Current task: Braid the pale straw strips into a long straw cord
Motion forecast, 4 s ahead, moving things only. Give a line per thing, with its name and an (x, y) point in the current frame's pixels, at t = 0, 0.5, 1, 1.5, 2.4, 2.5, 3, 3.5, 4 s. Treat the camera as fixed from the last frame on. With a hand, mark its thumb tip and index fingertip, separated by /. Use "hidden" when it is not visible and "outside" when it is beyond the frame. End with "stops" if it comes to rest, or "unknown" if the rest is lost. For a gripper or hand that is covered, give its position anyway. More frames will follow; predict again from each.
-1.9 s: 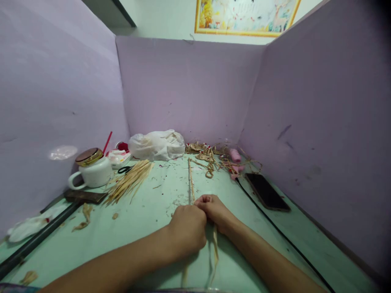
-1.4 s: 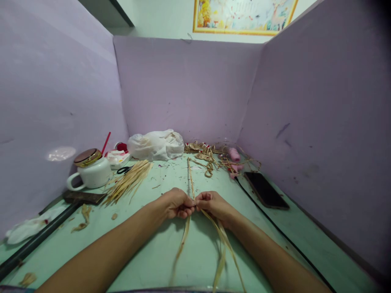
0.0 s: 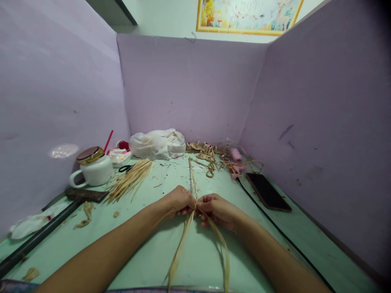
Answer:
left hand: (195, 208)/(195, 209) (195, 215)/(194, 217) (192, 205)/(194, 206) (195, 212)/(193, 214) (196, 211)/(194, 212) (195, 211)/(194, 212) (196, 222)/(196, 226) (197, 208)/(198, 210) (194, 216)/(193, 218)
right hand: (195, 206)/(197, 210) (198, 209)/(199, 209) (198, 210)/(197, 206) (200, 212)/(201, 213) (196, 207)/(197, 212) (196, 207)/(199, 213) (199, 211)/(199, 210) (196, 211)/(196, 207) (202, 215)/(202, 217)

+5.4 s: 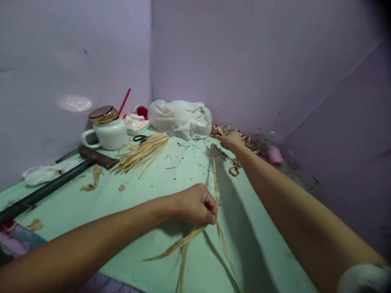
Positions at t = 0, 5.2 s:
braided straw cord: (217, 199) (235, 172)
right hand: (216, 136)/(223, 142) (247, 136)/(246, 138)

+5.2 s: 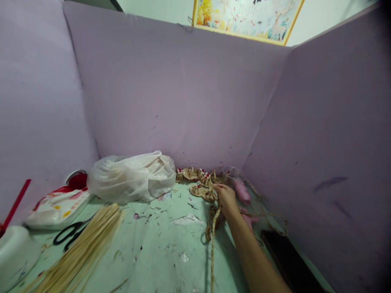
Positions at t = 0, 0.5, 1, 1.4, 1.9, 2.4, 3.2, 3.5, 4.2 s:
braided straw cord: (213, 240) (139, 222) (149, 220) (162, 226) (139, 250) (140, 248) (149, 251) (149, 250) (180, 205)
right hand: (212, 184)/(212, 185) (170, 223)/(166, 236) (150, 217)/(151, 231) (168, 208)/(168, 209) (134, 249)/(146, 244) (140, 240)/(141, 253) (148, 253)/(149, 259) (155, 253)/(154, 257) (186, 201)/(184, 202)

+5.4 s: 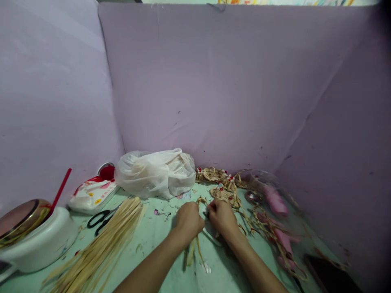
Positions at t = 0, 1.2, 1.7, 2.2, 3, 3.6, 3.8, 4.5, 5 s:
left hand: (196, 218)/(197, 215) (201, 213)/(204, 216) (201, 211)/(202, 217) (200, 212)/(198, 215) (207, 227)/(206, 228) (202, 211)/(204, 215) (201, 213)/(201, 214) unknown
right hand: (212, 208)/(209, 210) (203, 213)/(203, 216) (205, 217)/(200, 214) (202, 209)/(202, 213) (204, 211)/(204, 213) (203, 212)/(204, 216) (206, 215)/(203, 216) (207, 209)/(207, 216) (202, 213)/(204, 215)

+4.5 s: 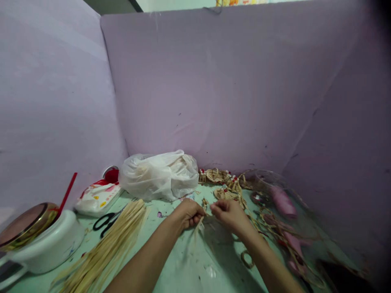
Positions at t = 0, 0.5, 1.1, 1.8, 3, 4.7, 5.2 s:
pale straw strip: hidden hidden (114, 241) (146, 242) (180, 235) (232, 260) (232, 260)

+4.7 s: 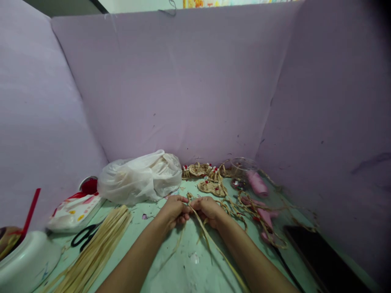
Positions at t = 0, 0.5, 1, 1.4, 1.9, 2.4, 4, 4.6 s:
pale straw strip: (215, 245) (215, 245) (215, 246) (207, 255) (207, 257) (201, 256) (197, 256) (199, 259)
left hand: (190, 211)/(189, 203) (187, 211)/(185, 212) (187, 210)/(184, 210) (184, 213)/(181, 213) (184, 213)/(186, 214) (182, 213)/(182, 215) (189, 212)/(191, 215) (188, 213)/(186, 214)
right hand: (193, 210)/(192, 210) (191, 209)/(191, 212) (193, 211)/(192, 213) (190, 220)/(188, 223) (189, 210)/(187, 209) (188, 212)/(189, 214) (191, 213)/(191, 213) (192, 215)/(191, 214)

